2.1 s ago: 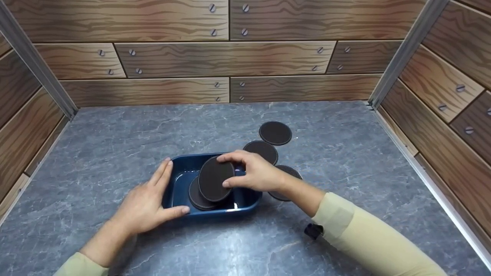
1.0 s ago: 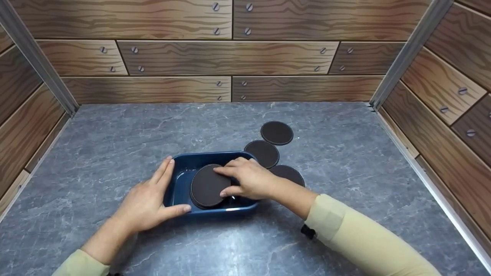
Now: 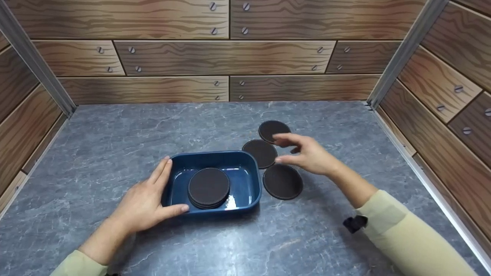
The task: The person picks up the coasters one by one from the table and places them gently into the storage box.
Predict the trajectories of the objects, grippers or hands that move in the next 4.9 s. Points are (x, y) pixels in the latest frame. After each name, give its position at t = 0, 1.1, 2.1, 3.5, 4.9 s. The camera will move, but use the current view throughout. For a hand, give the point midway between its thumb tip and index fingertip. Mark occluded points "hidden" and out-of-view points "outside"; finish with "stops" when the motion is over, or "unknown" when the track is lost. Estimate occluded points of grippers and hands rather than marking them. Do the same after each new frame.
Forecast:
dark brown round coaster: (283, 182) (285, 182) (284, 182) (286, 178) (273, 159)
right hand: (280, 152) (291, 176) (290, 180) (293, 176) (283, 157)

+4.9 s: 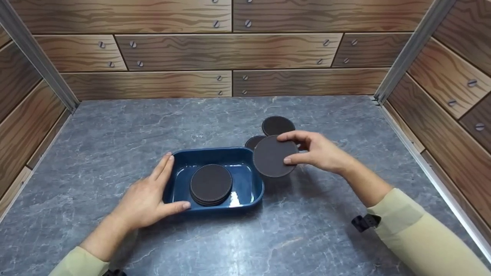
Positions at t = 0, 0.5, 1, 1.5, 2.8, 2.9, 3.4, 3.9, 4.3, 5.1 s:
dark brown round coaster: (275, 156) (247, 162) (226, 164) (219, 173) (211, 182) stops
right hand: (287, 154) (260, 160) (240, 162) (231, 170) (235, 164) (244, 153) (285, 119) (291, 119) (288, 122) (288, 128)

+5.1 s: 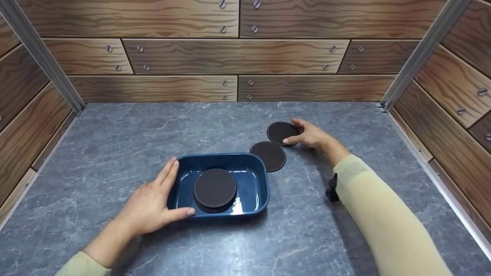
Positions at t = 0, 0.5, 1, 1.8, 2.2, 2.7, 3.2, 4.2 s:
dark brown round coaster: (284, 133) (284, 134) (284, 133) (285, 130) (286, 131) (291, 129) (280, 123) (232, 155)
right hand: (293, 134) (294, 136) (294, 137) (294, 134) (297, 133) (302, 128) (293, 123) (248, 152)

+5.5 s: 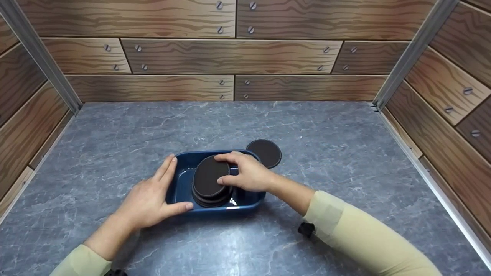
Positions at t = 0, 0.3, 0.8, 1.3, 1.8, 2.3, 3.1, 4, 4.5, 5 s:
dark brown round coaster: (264, 153) (264, 153) (264, 153) (264, 153) (264, 153) (264, 153) (264, 151) (264, 151) (266, 147) (272, 146)
right hand: (224, 172) (227, 176) (247, 148) (268, 135) (274, 141) (275, 147) (273, 151) (272, 154) (275, 150) (282, 145)

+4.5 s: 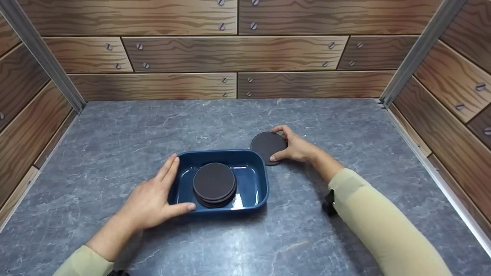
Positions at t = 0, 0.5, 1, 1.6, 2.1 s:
dark brown round coaster: (269, 148) (275, 147) (280, 138) (266, 141) (238, 158)
right hand: (278, 149) (286, 143) (293, 134) (280, 135) (255, 149)

